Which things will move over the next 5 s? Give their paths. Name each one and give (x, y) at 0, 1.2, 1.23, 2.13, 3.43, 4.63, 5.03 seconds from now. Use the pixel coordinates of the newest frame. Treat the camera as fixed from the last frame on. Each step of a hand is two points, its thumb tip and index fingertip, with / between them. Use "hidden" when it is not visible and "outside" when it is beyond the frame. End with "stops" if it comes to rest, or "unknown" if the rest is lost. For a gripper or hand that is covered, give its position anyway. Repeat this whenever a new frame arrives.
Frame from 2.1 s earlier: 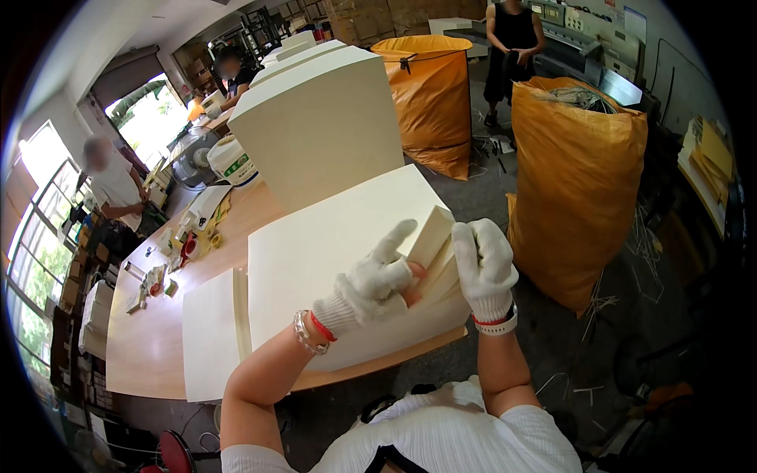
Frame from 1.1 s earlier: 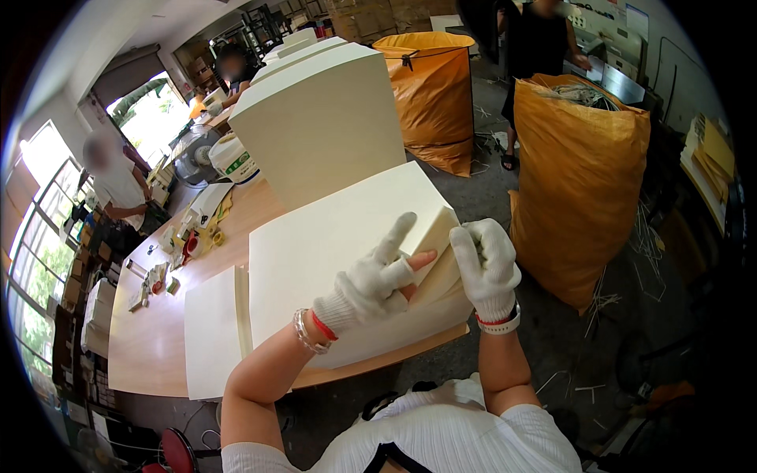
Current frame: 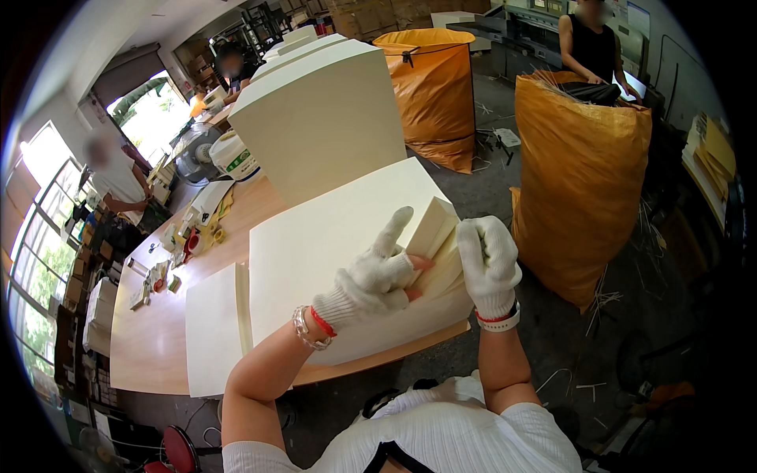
batch of white paper sheets: (342, 242) (342, 239) (341, 240) (345, 242) (158, 214) (217, 331) (216, 334)
left hand: (407, 289)/(409, 279) (414, 294)/(415, 274) (413, 294)/(415, 274) (436, 262)/(447, 233) (190, 334)/(153, 312) (223, 397)/(212, 386) (221, 399)/(211, 390)
right hand: (459, 227)/(466, 234) (462, 229)/(466, 231) (463, 229)/(467, 231) (453, 260)/(445, 245) (247, 342)/(254, 305) (278, 393)/(267, 363) (275, 392)/(263, 363)

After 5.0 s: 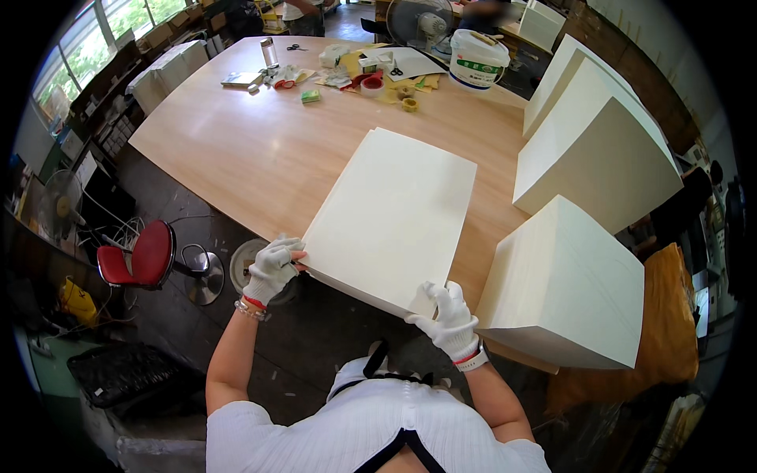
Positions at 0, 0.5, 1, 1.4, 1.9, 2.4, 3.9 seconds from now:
batch of white paper sheets: (394, 213) (395, 213) (397, 214) (399, 215) (415, 210) stops
left hand: (303, 268)/(302, 253) (301, 265)/(302, 252) (299, 258)/(298, 243) (298, 241)/(297, 233) (291, 241)/(288, 230) (568, 336)/(592, 323) (593, 345)/(611, 331)
right hand: (408, 319)/(427, 285) (408, 319)/(426, 286) (403, 316)/(421, 288) (395, 318)/(418, 292) (469, 366)/(476, 339) (620, 353)/(617, 356) (637, 332)/(651, 326)

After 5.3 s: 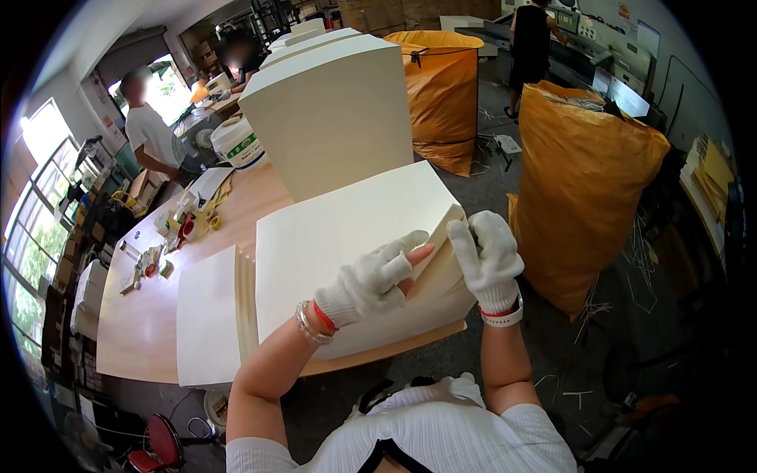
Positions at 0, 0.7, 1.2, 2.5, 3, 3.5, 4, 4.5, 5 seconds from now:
left hand: (401, 287)/(422, 265) (404, 287)/(424, 263) (405, 285)/(429, 260) (412, 293)/(427, 267) (406, 289)/(422, 269) (406, 283)/(421, 269) (416, 284)/(423, 262) (413, 285)/(427, 262) (416, 291)/(422, 268)

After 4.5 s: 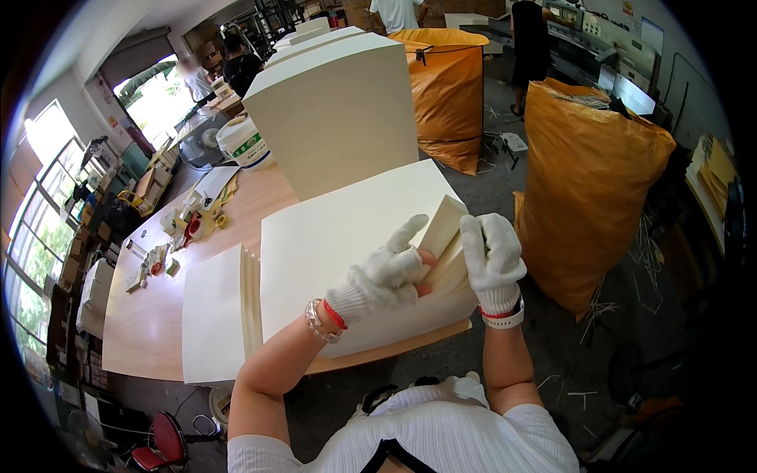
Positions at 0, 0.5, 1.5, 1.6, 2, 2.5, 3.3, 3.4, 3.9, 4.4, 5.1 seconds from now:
left hand: (418, 284)/(432, 261) (421, 290)/(427, 267) (409, 281)/(434, 268) (408, 285)/(426, 271) stops

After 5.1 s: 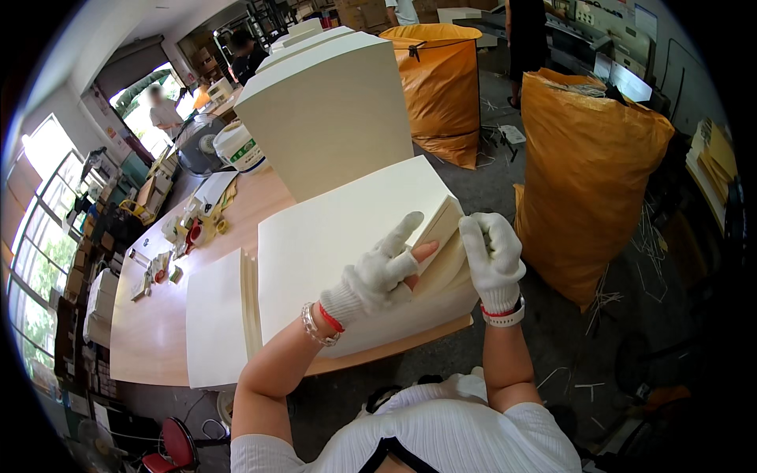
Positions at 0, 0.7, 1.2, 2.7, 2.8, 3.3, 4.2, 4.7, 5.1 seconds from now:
batch of white paper sheets: (351, 238) (352, 239) (359, 240) (177, 233) (174, 238) (164, 241) (184, 236) (206, 323) (204, 332)
left hand: (401, 279)/(422, 269) (415, 288)/(422, 270) (415, 285)/(427, 258) (148, 267)/(121, 253) (147, 272)/(123, 257) (151, 283)/(133, 270) (198, 289)/(161, 267) (205, 370)/(201, 359) (217, 388)/(206, 373)
right hand: (464, 224)/(469, 230) (467, 225)/(471, 229) (429, 284)/(428, 272) (306, 380)/(303, 361) (295, 379)/(297, 368) (298, 342)/(287, 327) (277, 340)/(277, 310) (254, 371)/(255, 338) (268, 382)/(258, 358)

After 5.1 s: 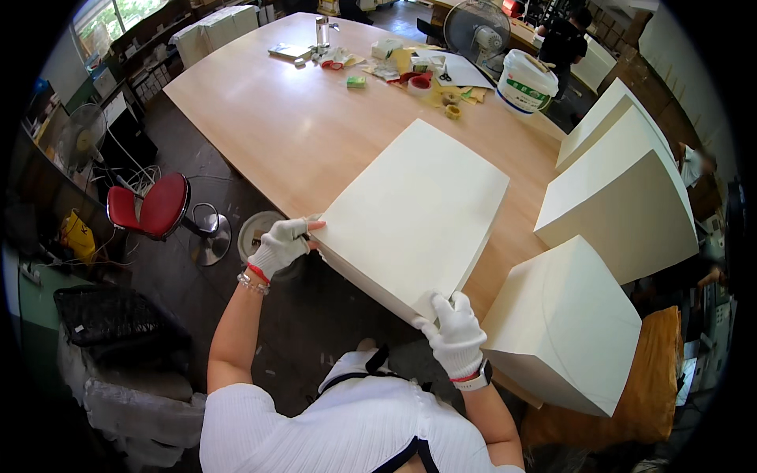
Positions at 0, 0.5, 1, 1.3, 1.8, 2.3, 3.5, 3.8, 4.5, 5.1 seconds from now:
batch of white paper sheets: (414, 213) (413, 212) (427, 213) (421, 208) (431, 207) stops
batch of white paper sheets: (576, 322) (576, 322) (576, 322) (576, 322) (576, 322) (576, 322) (581, 313) (586, 314) stops
left hand: (317, 246)/(323, 222) (313, 241)/(320, 224) (317, 245)/(320, 227) (306, 216)/(303, 201) (305, 216)/(304, 201) (426, 263)/(443, 228) (591, 368)/(593, 368) (589, 377)/(593, 378) (582, 384)/(596, 376) (583, 386)/(601, 377)
right hand: (416, 321)/(435, 294) (417, 319)/(435, 292) (414, 321)/(428, 302) (403, 316)/(420, 296) (403, 340)/(422, 312) (605, 415)/(608, 414) (625, 377)/(621, 390) (623, 377)/(620, 390) (621, 385)/(633, 378) (622, 384)/(636, 379)

